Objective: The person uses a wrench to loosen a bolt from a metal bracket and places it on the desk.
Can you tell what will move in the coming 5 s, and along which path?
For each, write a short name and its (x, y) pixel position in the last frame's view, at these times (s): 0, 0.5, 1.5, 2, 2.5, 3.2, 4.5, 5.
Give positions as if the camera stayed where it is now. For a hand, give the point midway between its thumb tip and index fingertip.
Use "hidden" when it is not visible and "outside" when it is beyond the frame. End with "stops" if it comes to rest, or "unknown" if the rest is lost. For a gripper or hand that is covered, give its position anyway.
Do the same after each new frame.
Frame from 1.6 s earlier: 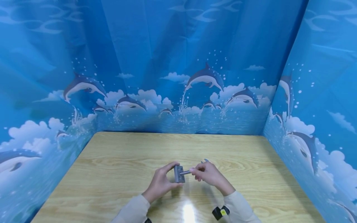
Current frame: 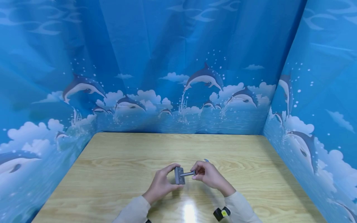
right hand: (191, 175) (190, 172) (190, 170) (188, 171) (189, 168) (191, 171) stops

